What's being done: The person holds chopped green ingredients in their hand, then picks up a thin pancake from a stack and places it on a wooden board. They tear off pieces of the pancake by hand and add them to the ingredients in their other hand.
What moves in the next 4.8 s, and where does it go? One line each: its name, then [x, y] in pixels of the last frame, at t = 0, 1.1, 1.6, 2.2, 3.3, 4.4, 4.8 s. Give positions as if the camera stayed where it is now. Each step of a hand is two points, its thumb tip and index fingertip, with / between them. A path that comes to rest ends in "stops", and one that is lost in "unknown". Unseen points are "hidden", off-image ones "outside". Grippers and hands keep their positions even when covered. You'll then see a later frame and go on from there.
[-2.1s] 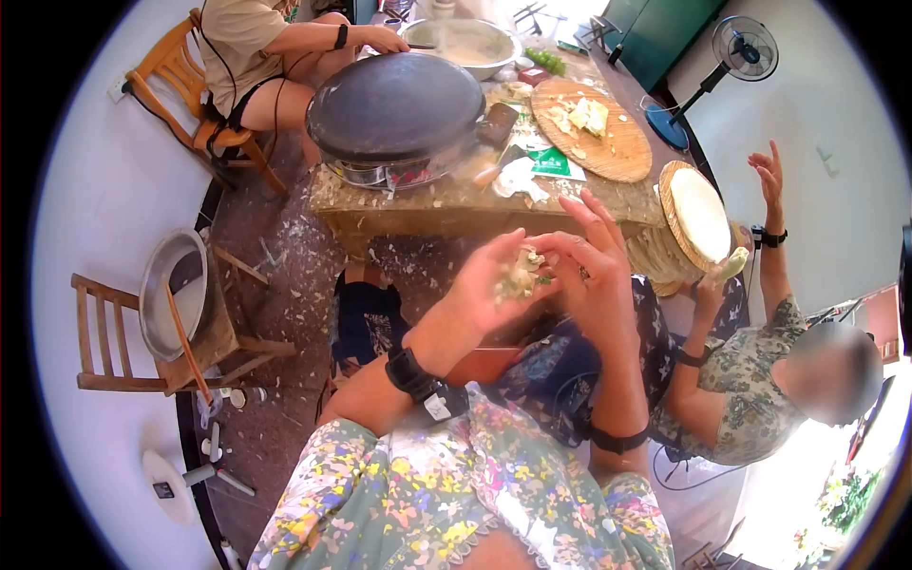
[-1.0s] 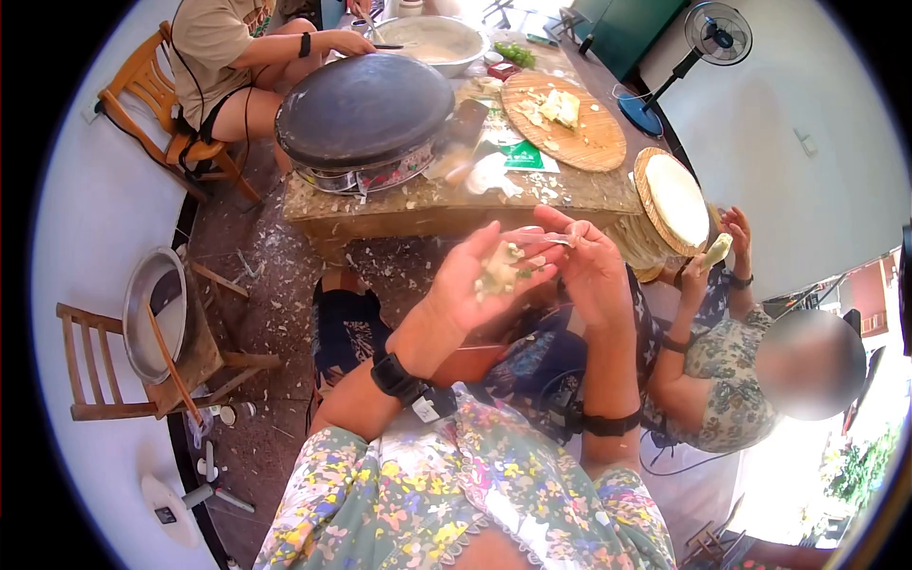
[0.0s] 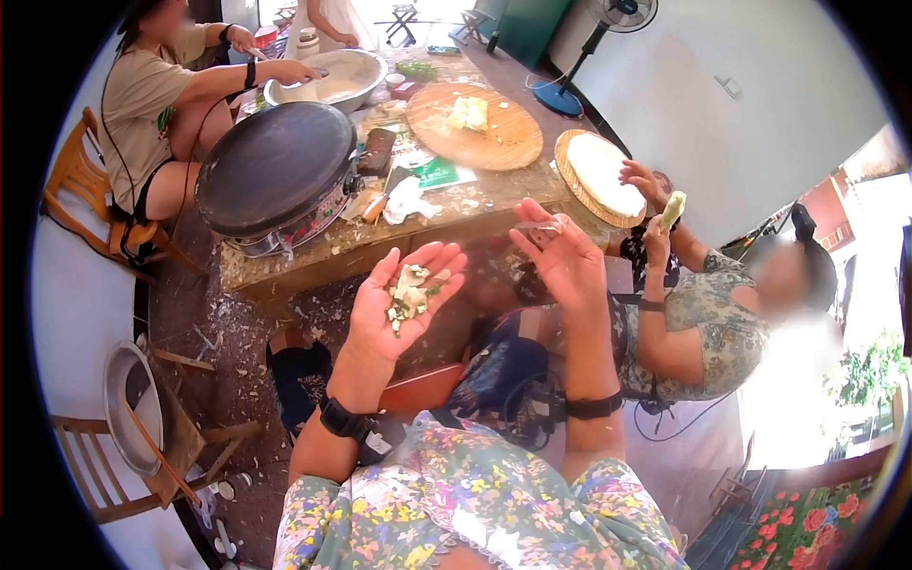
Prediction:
handful of chopped green and white filling: [409, 295] [302, 311] [331, 265] [348, 331] [283, 351] [334, 302] [339, 293]
left hand: [394, 250]/[438, 244] [282, 284]/[308, 268] [306, 238]/[331, 216] [319, 303]/[347, 270] [260, 327]/[274, 298] [302, 278]/[330, 245] [308, 264]/[338, 231]
right hand: [576, 219]/[571, 214] [443, 243]/[442, 230] [421, 261]/[417, 246] [399, 332]/[391, 312] [585, 211]/[580, 200] [348, 296]/[348, 285] [330, 307]/[321, 299]

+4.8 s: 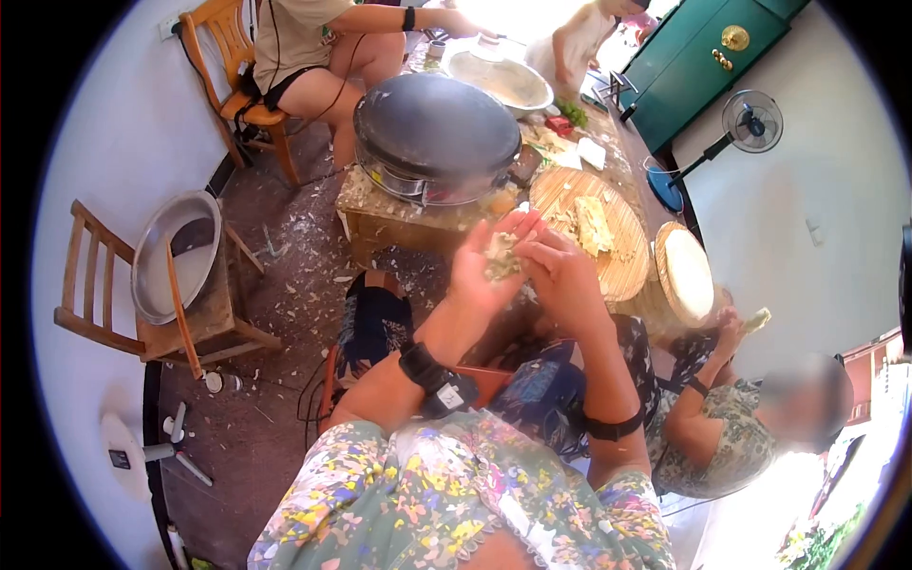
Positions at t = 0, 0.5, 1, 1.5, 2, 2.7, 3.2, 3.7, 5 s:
handful of chopped green and white filling: [500, 256] [515, 263] [516, 292] [514, 276] [509, 266] [553, 264] [593, 229] [596, 221] [599, 221]
left hand: [487, 220]/[526, 208] [504, 223]/[547, 218] [511, 248]/[546, 246] [498, 234]/[532, 233] [494, 218]/[552, 220] [541, 217]/[583, 229] [587, 194]/[617, 207] [592, 192]/[606, 200] [599, 193]/[625, 208]
right hand: [523, 258]/[518, 249] [545, 274]/[530, 261] [543, 286]/[514, 279] [523, 272]/[522, 259] [524, 287]/[510, 270] [583, 275]/[572, 257] [623, 224]/[618, 205] [616, 205]/[617, 188] [617, 213]/[612, 202]

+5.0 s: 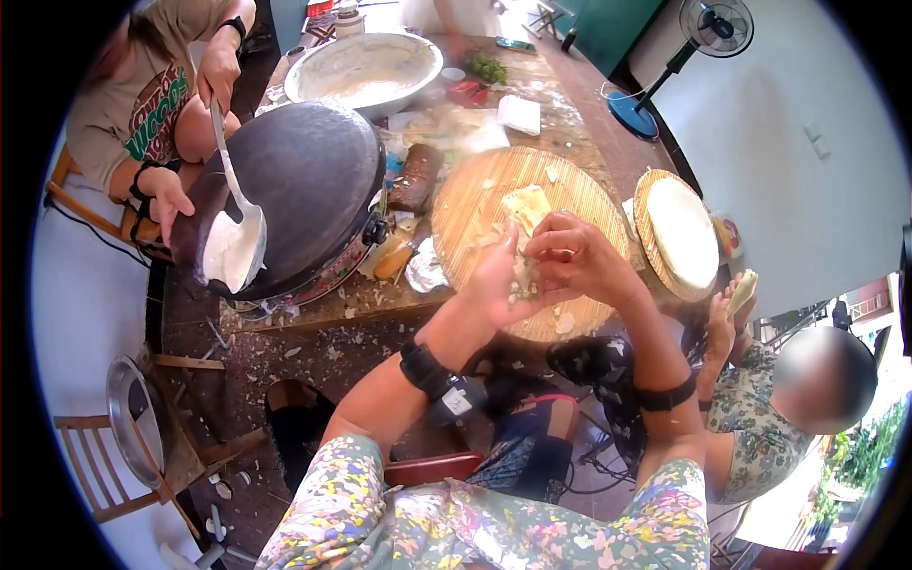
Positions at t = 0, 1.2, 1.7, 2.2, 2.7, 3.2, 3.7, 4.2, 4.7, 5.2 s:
handful of chopped green and white filling: [520, 276] [503, 379] [451, 391] [396, 424] [398, 438] [388, 448] [378, 457] [393, 474] [432, 474] [470, 494]
left hand: [512, 224]/[561, 239] [508, 303]/[579, 319] [444, 320]/[509, 323] [375, 364]/[432, 369] [372, 366]/[427, 365] unknown

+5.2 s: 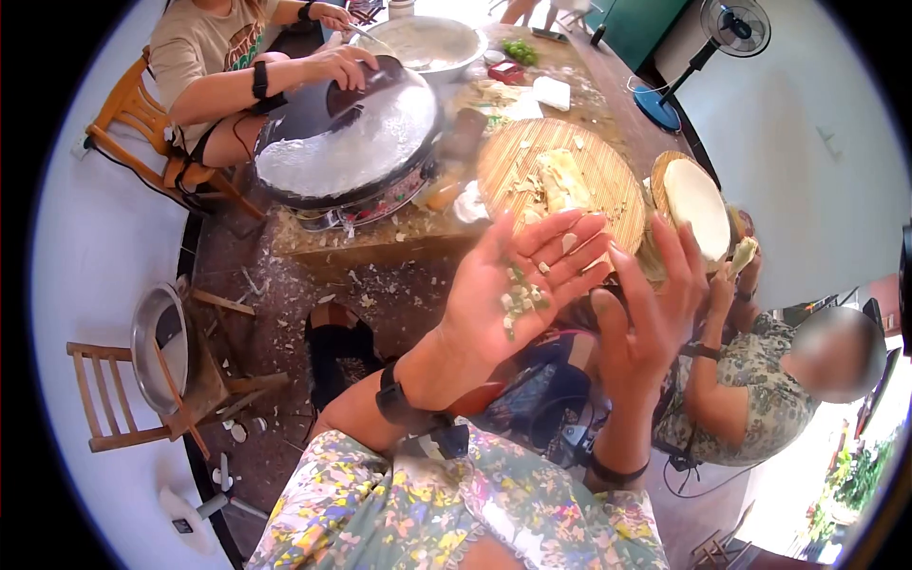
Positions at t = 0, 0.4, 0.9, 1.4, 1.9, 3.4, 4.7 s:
handful of chopped green and white filling: [522, 298] [511, 278] [497, 284] [512, 273] [552, 280] hidden hidden
left hand: [507, 210]/[578, 215] [488, 200]/[555, 203] [481, 191]/[552, 192] [485, 198]/[555, 193] [534, 203]/[602, 204] [561, 268]/[674, 334] [501, 234]/[582, 247]
right hand: [611, 284]/[618, 255] [541, 271]/[535, 244] [502, 269]/[490, 247] [526, 275]/[544, 234] [585, 291]/[586, 280] [648, 313]/[639, 305] [525, 318]/[517, 291]

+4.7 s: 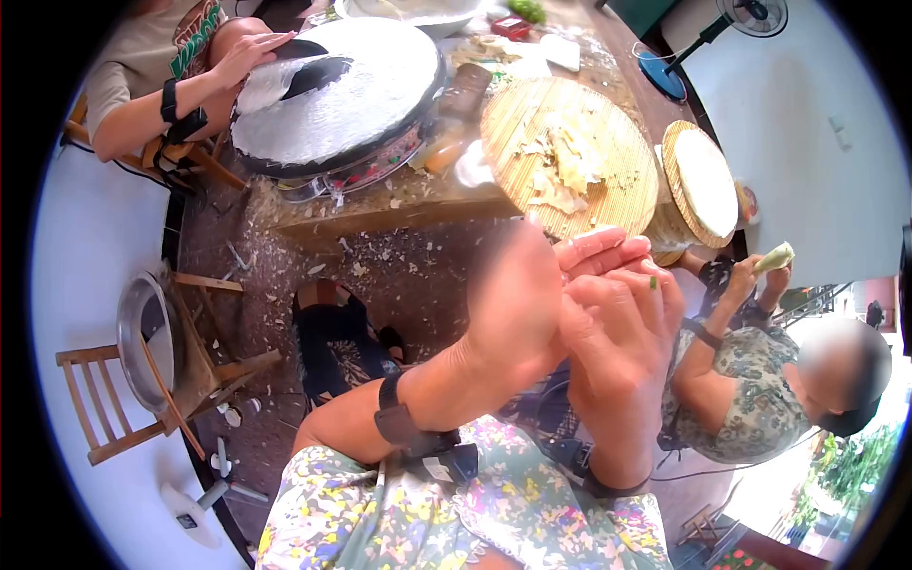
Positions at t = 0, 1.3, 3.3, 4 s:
left hand: [534, 213]/[628, 234] [481, 239]/[605, 241] unknown
right hand: [568, 324]/[561, 293] [564, 373]/[627, 336] unknown

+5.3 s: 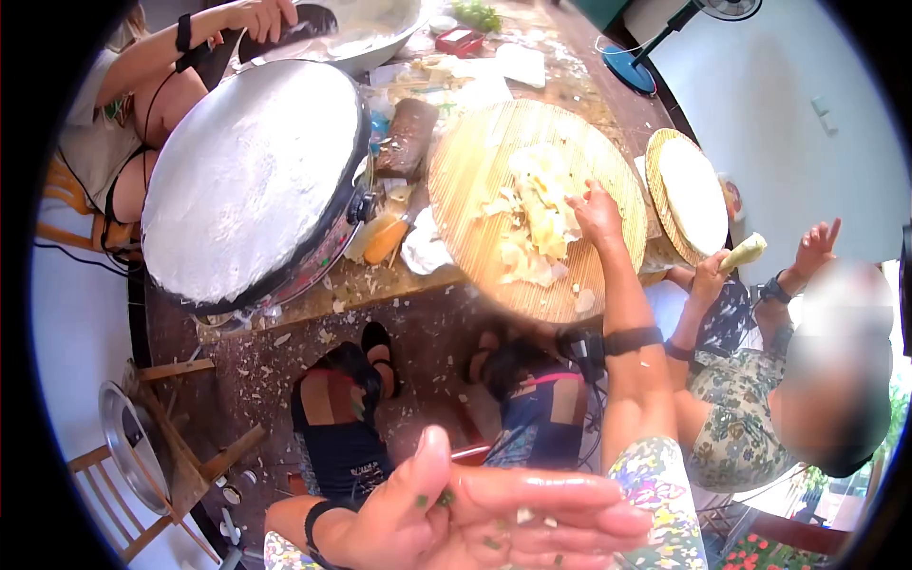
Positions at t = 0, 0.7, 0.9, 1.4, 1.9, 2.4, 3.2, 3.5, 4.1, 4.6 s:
handful of chopped green and white filling: [513, 530] [444, 258] [436, 257] [437, 253] [428, 262] hidden hidden hidden hidden hidden
folded filled pancake: [547, 197] [555, 183] [571, 178] [601, 179] [609, 191] stops
torn thin pancake piece: [529, 264] [529, 264] [529, 264] [529, 264] [529, 264] [538, 233] [540, 253] [534, 251] [467, 250] [460, 297]
left hand: [401, 405]/[607, 471] [411, 221]/[471, 221] [404, 222]/[462, 221] [408, 220]/[461, 218] [405, 228]/[452, 226] [446, 203]/[478, 201] [562, 230]/[558, 174] [543, 222]/[537, 175] [459, 233]/[462, 219] [449, 293]/[445, 288]
right hand: [569, 199]/[587, 185] [562, 191]/[566, 187] [583, 182]/[582, 180] [612, 180]/[618, 182] [545, 251]/[558, 223] [541, 242]/[538, 235] [552, 228]/[523, 219] [557, 231]/[531, 223] [536, 238]/[524, 234] [517, 187]/[505, 170]

